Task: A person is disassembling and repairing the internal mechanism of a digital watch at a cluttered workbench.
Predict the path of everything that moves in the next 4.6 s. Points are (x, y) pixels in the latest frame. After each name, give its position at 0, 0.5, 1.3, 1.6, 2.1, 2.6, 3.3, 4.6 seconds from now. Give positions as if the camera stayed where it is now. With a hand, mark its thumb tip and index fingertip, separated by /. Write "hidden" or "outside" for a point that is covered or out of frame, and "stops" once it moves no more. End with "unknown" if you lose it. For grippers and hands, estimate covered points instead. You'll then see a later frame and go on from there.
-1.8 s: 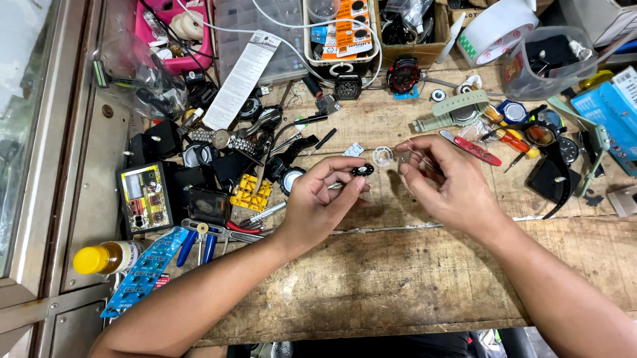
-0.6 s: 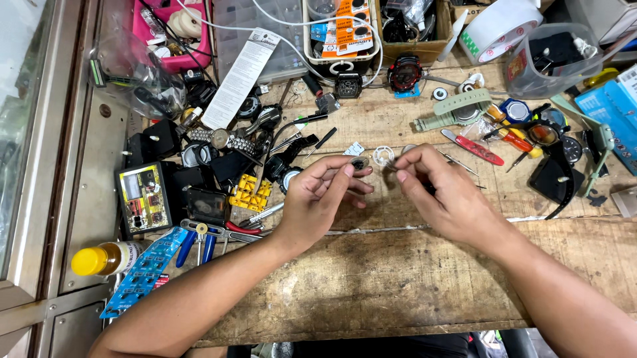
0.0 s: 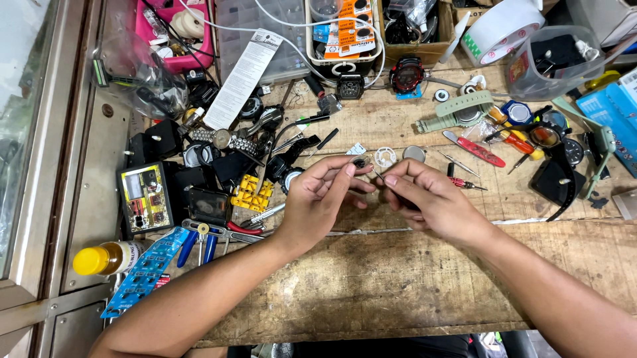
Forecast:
small round watch movement with black dial: (359, 163) (363, 166) (372, 175) (371, 172) (375, 174) (370, 185) (365, 186) (360, 186)
metal tweezers with dark grip: (400, 195) (401, 194) (406, 193) (408, 190) (427, 171) (423, 176) (397, 193) (389, 194)
left hand: (352, 170)/(365, 161) (355, 174)/(368, 162) (362, 183)/(376, 170) (361, 179)/(372, 168) (361, 184)/(372, 168) (363, 203)/(371, 184) (366, 199)/(360, 179) (358, 190)/(354, 185)
right hand: (393, 180)/(381, 188) (391, 179)/(384, 188) (395, 178)/(387, 187) (394, 177)/(386, 185) (411, 171)/(405, 168) (405, 172)/(401, 171) (380, 192)/(386, 193) (371, 191)/(380, 195)

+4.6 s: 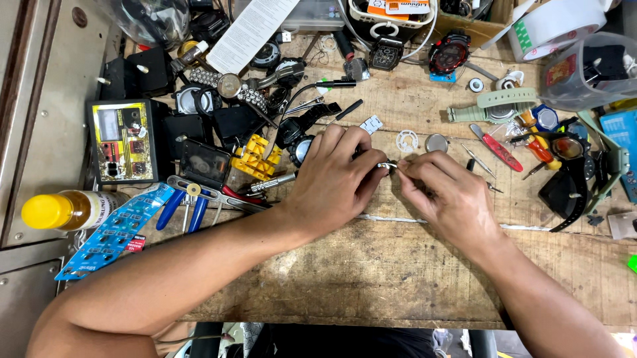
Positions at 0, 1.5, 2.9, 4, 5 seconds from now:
metal tweezers with dark grip: (415, 180) (419, 177) (417, 172) (420, 178) (428, 177)
right hand: (396, 175)/(404, 180) (400, 171)/(408, 177) (405, 166)/(404, 165) (404, 175)/(404, 172) (409, 171)/(409, 166)

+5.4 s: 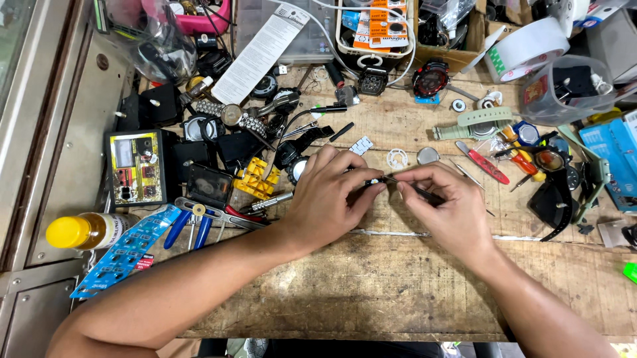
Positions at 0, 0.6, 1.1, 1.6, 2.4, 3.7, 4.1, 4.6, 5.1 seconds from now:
left hand: (381, 187)/(375, 178) (376, 183)/(374, 185) (376, 173)/(379, 179) (378, 176)/(382, 182) (381, 186)/(383, 179) (372, 194)/(376, 177) stops
right hand: (400, 185)/(398, 179) (401, 191)/(397, 183) (407, 181)/(408, 169) (396, 189)/(395, 181) (403, 184)/(399, 180) (393, 187)/(388, 182) stops

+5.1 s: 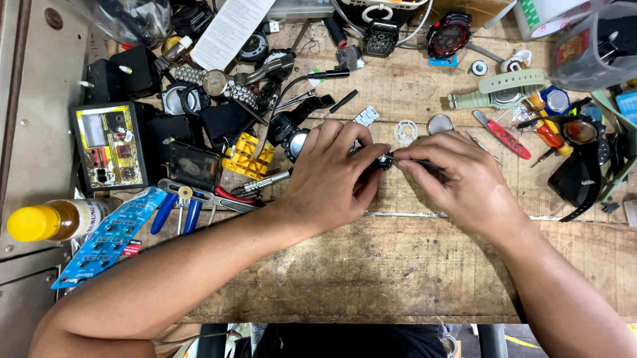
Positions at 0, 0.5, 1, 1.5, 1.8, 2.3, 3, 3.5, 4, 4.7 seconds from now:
right hand: (401, 165)/(397, 160) (408, 166)/(403, 157) (400, 169)/(398, 157) (397, 169)/(395, 159) (394, 165)/(394, 160) (400, 167)/(398, 157) (399, 169)/(396, 161) (400, 172)/(393, 168) (403, 168)/(402, 174) (413, 168)/(408, 155)

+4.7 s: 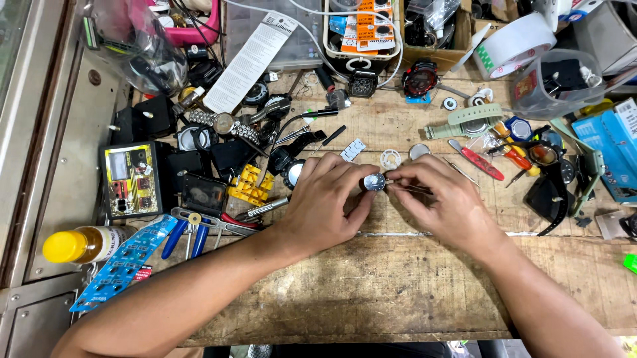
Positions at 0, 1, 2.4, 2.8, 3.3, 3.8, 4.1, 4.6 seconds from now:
metal tweezers with dark grip: (414, 189) (417, 195) (430, 187) stops
left hand: (372, 196)/(376, 174) (379, 200)/(387, 174) (378, 195)/(388, 168) stops
right hand: (395, 191)/(390, 181) (395, 195)/(395, 188) (395, 185)/(391, 183) (399, 179)/(393, 179) stops

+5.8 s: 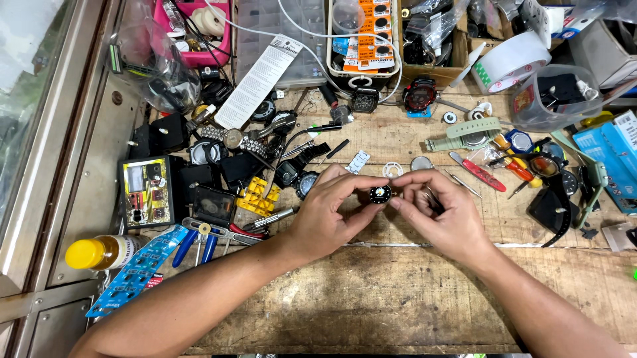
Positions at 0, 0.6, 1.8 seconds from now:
small round watch movement with black dial: (380, 194) (380, 194) (360, 188)
metal tweezers with dark grip: (431, 200) (432, 200) (403, 205)
left hand: (379, 205)/(388, 179) (378, 204)/(388, 180) (362, 201)/(363, 178)
right hand: (396, 199)/(396, 185) (399, 198)/(397, 187) (401, 214)/(396, 198)

